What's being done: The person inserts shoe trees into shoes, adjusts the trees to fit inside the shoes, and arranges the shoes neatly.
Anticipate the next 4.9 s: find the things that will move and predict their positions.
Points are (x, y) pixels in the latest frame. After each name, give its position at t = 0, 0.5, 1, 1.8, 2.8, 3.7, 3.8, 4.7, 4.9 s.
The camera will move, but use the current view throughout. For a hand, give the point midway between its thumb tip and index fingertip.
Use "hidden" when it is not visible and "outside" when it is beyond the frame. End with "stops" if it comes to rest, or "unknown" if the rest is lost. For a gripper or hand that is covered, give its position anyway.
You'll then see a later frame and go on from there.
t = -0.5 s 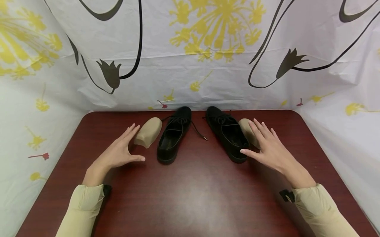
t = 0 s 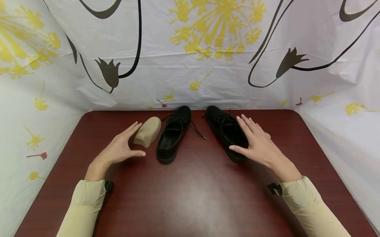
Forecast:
left hand: (147, 139) (149, 140) (150, 138) (151, 135) (151, 133) (149, 130) (148, 131) (151, 136) (152, 137)
right hand: (238, 132) (226, 131) (215, 127) (200, 126) (190, 125) (185, 125) stops

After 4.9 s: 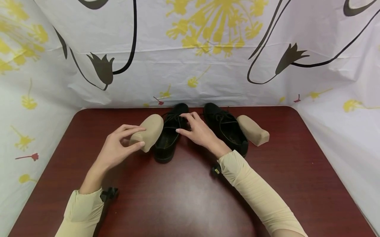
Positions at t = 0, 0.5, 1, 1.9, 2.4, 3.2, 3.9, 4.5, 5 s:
beige shoe tree: (148, 132) (150, 134) (153, 136) (156, 142) (158, 143) (162, 142) (164, 140) (165, 137) (166, 136)
black lace-up shoe: (171, 132) (171, 132) (172, 132) (174, 131) (174, 125) stops
left hand: (149, 136) (149, 139) (150, 141) (154, 144) (156, 143) (163, 141) (165, 139) (167, 136) (169, 133)

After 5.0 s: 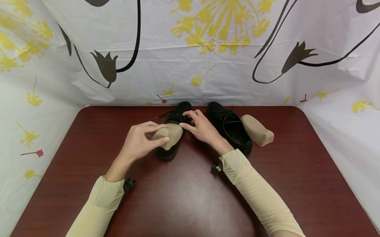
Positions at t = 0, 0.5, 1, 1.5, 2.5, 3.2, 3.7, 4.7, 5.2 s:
beige shoe tree: (169, 136) (169, 135) (170, 134) (171, 133) (172, 132) (173, 131) stops
black lace-up shoe: (176, 121) (176, 121) (176, 121) (176, 122) (176, 122) (176, 121) (176, 121) (174, 130) (174, 130)
left hand: (172, 132) (174, 131) (175, 128) (176, 128) (174, 126) (175, 126) (175, 124) (176, 120) (176, 119)

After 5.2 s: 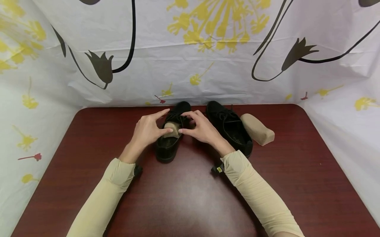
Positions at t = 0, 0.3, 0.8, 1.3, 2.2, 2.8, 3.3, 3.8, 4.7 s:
beige shoe tree: (172, 129) (171, 129) (171, 128) (171, 128) (172, 128) (170, 129) (165, 130) (157, 132) (142, 132)
black lace-up shoe: (173, 131) (173, 131) (173, 131) (172, 131) (173, 132) (170, 133) (165, 133) (158, 134) (143, 133)
left hand: (175, 120) (175, 119) (176, 119) (177, 121) (176, 122) (174, 123) (168, 124) (161, 124) (144, 124)
right hand: (184, 123) (184, 123) (184, 122) (183, 123) (184, 122) (181, 122) (177, 123) (170, 123) (153, 123)

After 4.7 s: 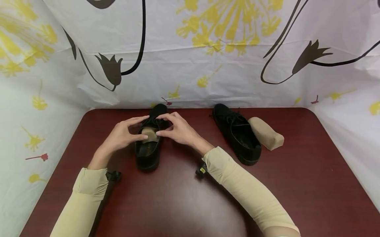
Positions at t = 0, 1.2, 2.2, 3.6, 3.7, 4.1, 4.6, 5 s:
beige shoe tree: (149, 134) (133, 133) (120, 132) (109, 131) stops
black lace-up shoe: (150, 136) (137, 133) (125, 130) (116, 130) (115, 129) (116, 130) stops
left hand: (152, 126) (134, 126) (121, 125) (110, 124) (109, 123) (108, 121) (109, 119) (112, 116)
right hand: (160, 125) (143, 125) (130, 124) (117, 124) (116, 123) (117, 124) (121, 123) (124, 124)

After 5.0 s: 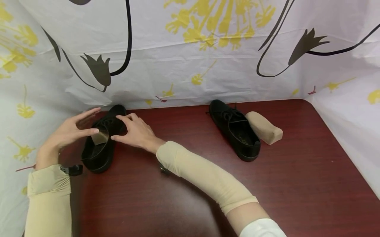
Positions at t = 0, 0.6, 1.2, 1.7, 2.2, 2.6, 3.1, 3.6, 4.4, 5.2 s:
left hand: (103, 119) (109, 122) (115, 122) (121, 124) (128, 125) (135, 127) unknown
right hand: (116, 126) (126, 127) (135, 131) (143, 133) (151, 133) (156, 134) (165, 134) (171, 134) (181, 135) (193, 131)

